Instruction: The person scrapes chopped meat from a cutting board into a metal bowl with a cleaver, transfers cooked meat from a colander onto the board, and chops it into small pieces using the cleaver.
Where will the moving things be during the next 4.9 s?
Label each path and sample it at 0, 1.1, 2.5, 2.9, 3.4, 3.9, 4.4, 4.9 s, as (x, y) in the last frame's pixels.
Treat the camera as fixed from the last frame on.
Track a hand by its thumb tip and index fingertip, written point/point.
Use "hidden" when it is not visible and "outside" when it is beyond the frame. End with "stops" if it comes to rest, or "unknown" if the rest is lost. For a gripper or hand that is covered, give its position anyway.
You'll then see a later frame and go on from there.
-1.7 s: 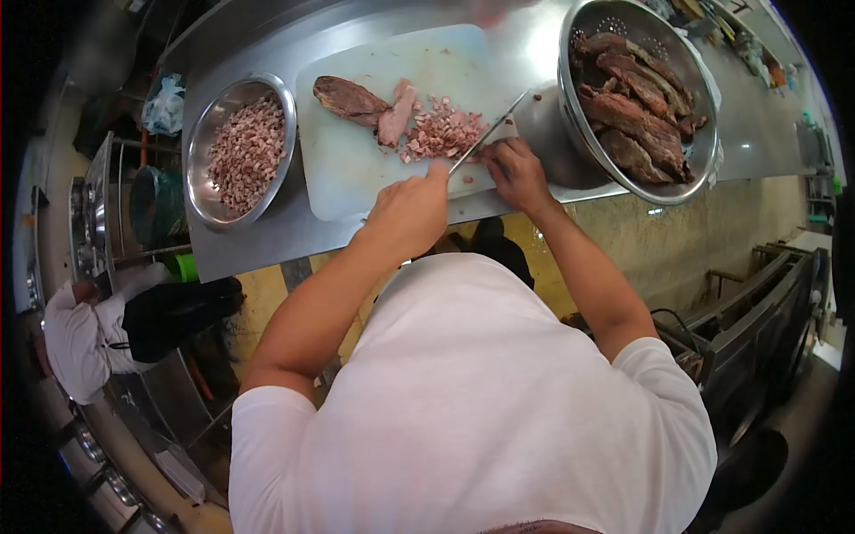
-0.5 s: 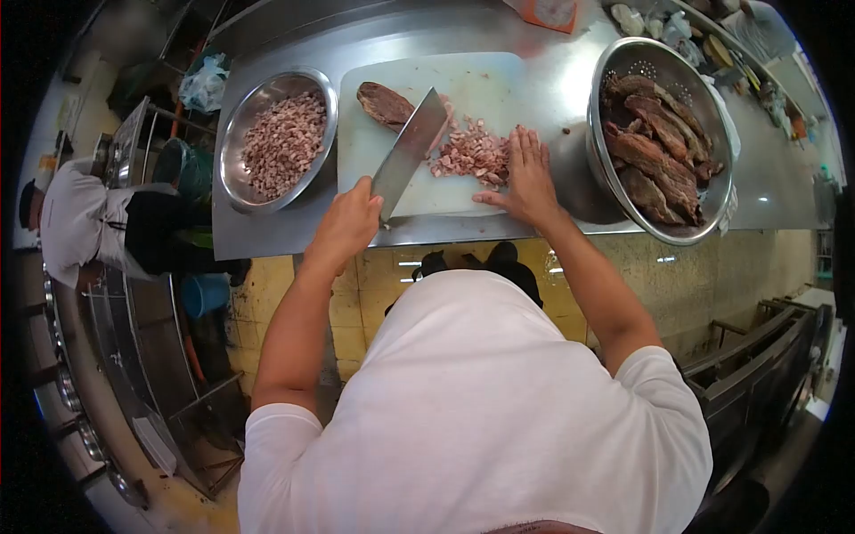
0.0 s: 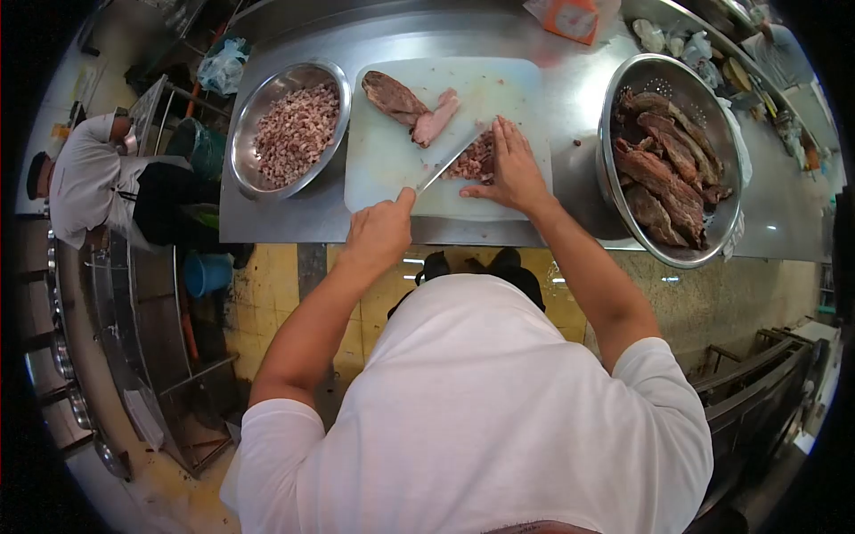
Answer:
steel cleaver: (448, 162) (247, 140) (436, 154) (450, 148) (457, 147) (416, 147) (389, 139) (368, 132)
pile of diced meat: (476, 156) (273, 124) hidden hidden hidden hidden hidden hidden
thick slice of cooked meat: (427, 128) (427, 128) (448, 159) stops
thin pink strip of meat: (446, 104) (446, 104) (446, 104) (446, 104) (446, 104) (446, 104) (436, 111) (450, 130)
left hand: (405, 208)/(396, 204) (272, 185)/(275, 190) (391, 213)/(391, 205) (407, 200)/(398, 197) (418, 201)/(413, 194) (382, 199)/(370, 197) (366, 188)/(354, 192) (350, 184)/(347, 192)
right hand: (465, 190)/(498, 118) (271, 131)/(270, 110) (469, 161)/(465, 147) (470, 158)/(465, 148) (473, 154)/(471, 147) (454, 153)/(447, 145) (453, 133)/(440, 122) (473, 127)/(466, 124)

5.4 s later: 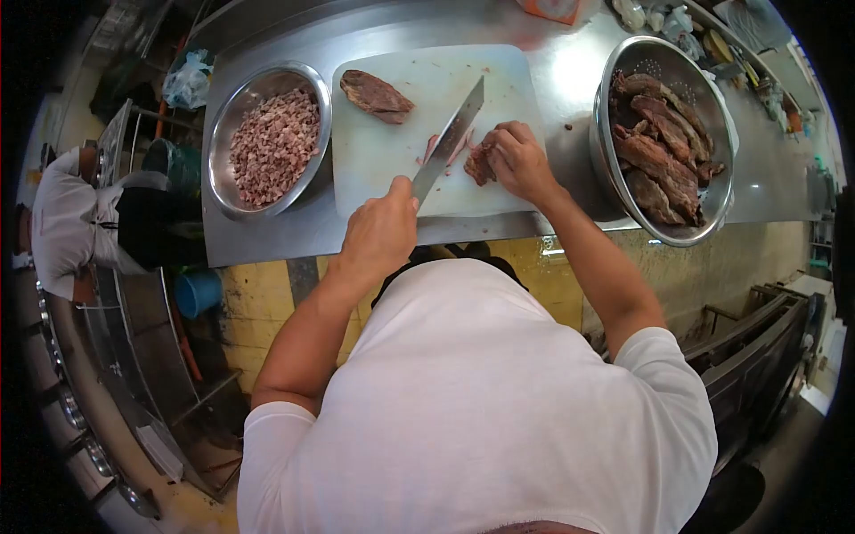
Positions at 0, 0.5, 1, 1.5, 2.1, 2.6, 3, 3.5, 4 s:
steel cleaver: (449, 142) (451, 154) (461, 155) (483, 144) (478, 151) (480, 161) (481, 166) (413, 147) (389, 172)
thick slice of cooked meat: (478, 163) (484, 155) (482, 158) (483, 159) (486, 161) (482, 155) (483, 154) (481, 154) (447, 159)
left hand: (415, 202)/(401, 202) (419, 210)/(408, 210) (422, 219)/(409, 216) (425, 207)/(428, 195) (413, 217)/(414, 204) (428, 213)/(419, 207) (432, 213)/(422, 207) (386, 202)/(370, 205) (373, 224)/(360, 227)
right hand: (493, 154)/(488, 141) (498, 156)/(490, 133) (495, 157)/(492, 145) (493, 161)/(495, 150) (500, 163)/(498, 157) (500, 174)/(498, 162) (497, 176)/(498, 165) (490, 176)/(490, 139) (450, 194)/(430, 146)

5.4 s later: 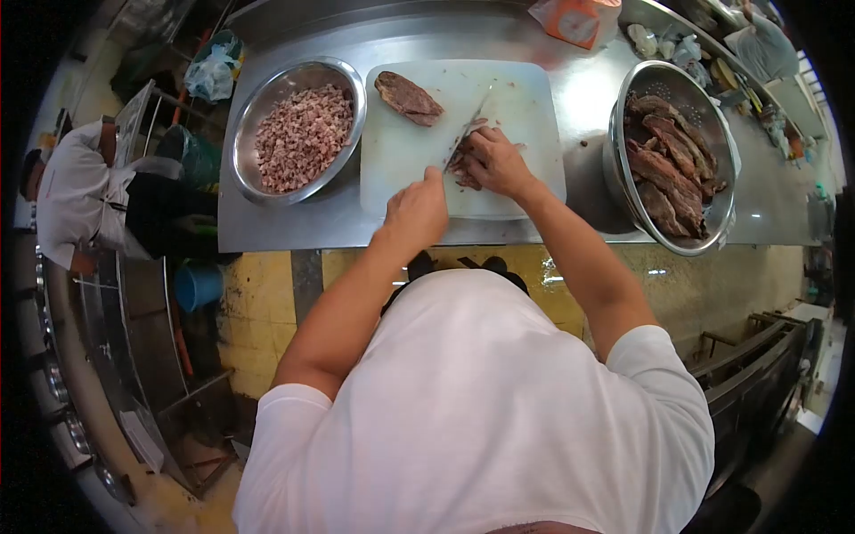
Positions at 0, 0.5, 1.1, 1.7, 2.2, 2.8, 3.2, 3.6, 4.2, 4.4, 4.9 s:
steel cleaver: (466, 128) (468, 127) (466, 129) (467, 141) (478, 129) (483, 130) (489, 127) (485, 138) (494, 132) (495, 135) (493, 143)
left hand: (429, 195)/(426, 186) (431, 191)/(429, 181) (435, 188)/(428, 183) (432, 213)/(424, 208) (439, 195)/(437, 184) (444, 185)/(440, 180) (446, 187)/(444, 176) (447, 193)/(441, 184) (452, 187)/(446, 176) (452, 190)/(450, 179) (450, 198)/(445, 189)
right hand: (469, 161)/(465, 142) (473, 172)/(467, 154) (473, 173)/(468, 154) (477, 166)/(475, 150) (476, 168)/(474, 153) (478, 167)/(478, 155) (482, 168)/(483, 157) (485, 168)/(487, 157) (485, 191)/(486, 162) stops

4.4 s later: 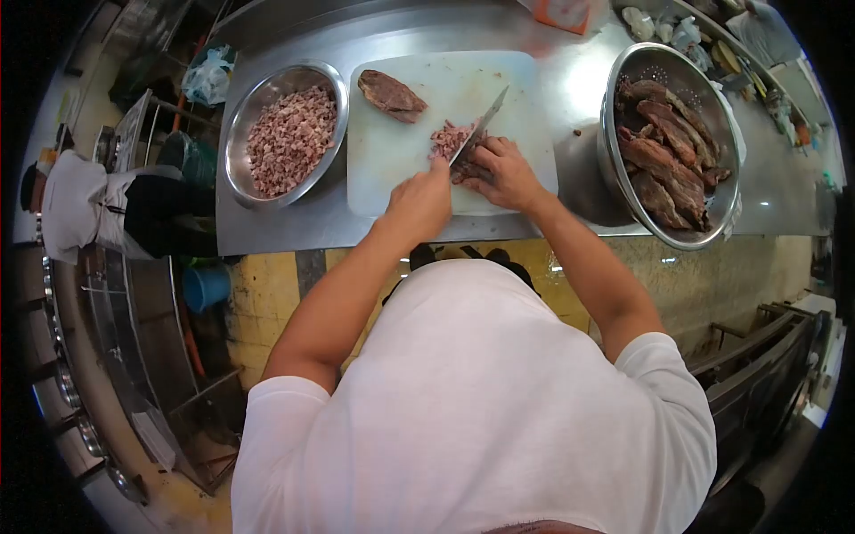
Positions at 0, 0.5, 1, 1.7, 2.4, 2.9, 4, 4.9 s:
steel cleaver: (477, 129) (473, 137) (449, 123) (474, 137) (473, 145) (480, 134) (494, 132) (495, 145)
left hand: (435, 188)/(432, 176) (431, 197)/(427, 188) (418, 185)/(411, 181) (428, 207)/(427, 193) (444, 200)/(435, 196) (440, 191)/(437, 178) (450, 195)/(448, 182) (451, 207)/(449, 190)
right hand: (469, 183)/(469, 158) (469, 183)/(473, 163) (475, 140)/(483, 120) (479, 169)/(475, 157) (478, 169)/(479, 159) (490, 167)/(488, 156) (486, 165)/(485, 155) (496, 167)/(498, 160)

